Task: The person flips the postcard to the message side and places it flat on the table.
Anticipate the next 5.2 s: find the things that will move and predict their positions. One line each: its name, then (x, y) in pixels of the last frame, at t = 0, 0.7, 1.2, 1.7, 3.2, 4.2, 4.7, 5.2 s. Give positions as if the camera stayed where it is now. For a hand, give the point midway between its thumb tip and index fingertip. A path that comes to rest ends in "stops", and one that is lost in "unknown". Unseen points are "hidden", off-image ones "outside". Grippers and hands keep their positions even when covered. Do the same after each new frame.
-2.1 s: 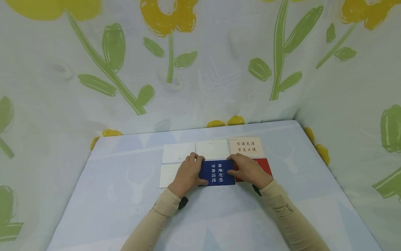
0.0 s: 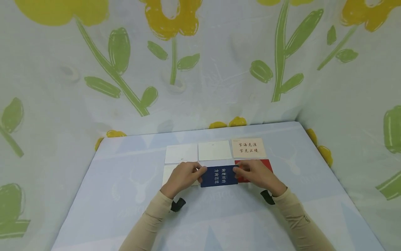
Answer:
blue postcard with white back: (219, 176) (218, 171) (218, 165) (218, 167) (217, 172) stops
left hand: (204, 172) (204, 172) (204, 171) (204, 174) (204, 181) stops
right hand: (233, 172) (233, 170) (233, 168) (233, 172) (233, 182) stops

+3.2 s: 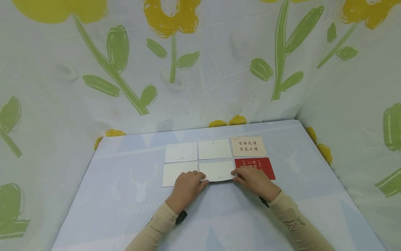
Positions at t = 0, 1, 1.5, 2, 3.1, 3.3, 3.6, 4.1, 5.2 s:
left hand: (204, 180) (203, 179) (203, 178) (204, 179) (215, 164) (220, 164) (225, 163) (230, 152) (238, 141)
right hand: (233, 180) (232, 179) (233, 179) (233, 179) (260, 167) (265, 165) (271, 164) (277, 164) (269, 156)

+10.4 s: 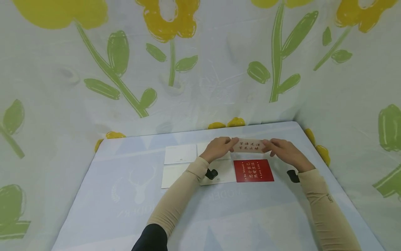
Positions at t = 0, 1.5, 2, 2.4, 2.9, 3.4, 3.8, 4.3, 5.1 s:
beige postcard with calligraphy: (249, 146) (247, 136) (247, 135) (247, 139) (247, 143) (246, 145) stops
left hand: (236, 144) (236, 142) (236, 143) (237, 147) (238, 151) (238, 152) (238, 154) stops

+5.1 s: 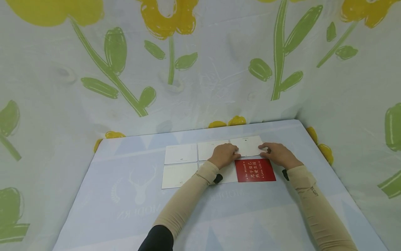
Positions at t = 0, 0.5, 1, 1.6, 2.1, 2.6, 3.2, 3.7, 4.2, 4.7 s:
left hand: (238, 155) (237, 155) (236, 152) (235, 157) (239, 164) (243, 168) (242, 170) (242, 171) (242, 171) (240, 166)
right hand: (260, 153) (261, 153) (263, 151) (271, 151) (273, 153) (271, 158) (263, 167) stops

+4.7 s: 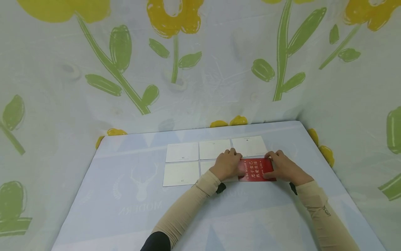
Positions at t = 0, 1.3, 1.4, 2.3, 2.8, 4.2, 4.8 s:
red postcard with white back: (256, 169) (258, 169) (258, 169) (257, 168) (259, 162) (256, 155) (257, 163)
right hand: (264, 168) (273, 164) (272, 166) (274, 165) (274, 161) (272, 164) (272, 170)

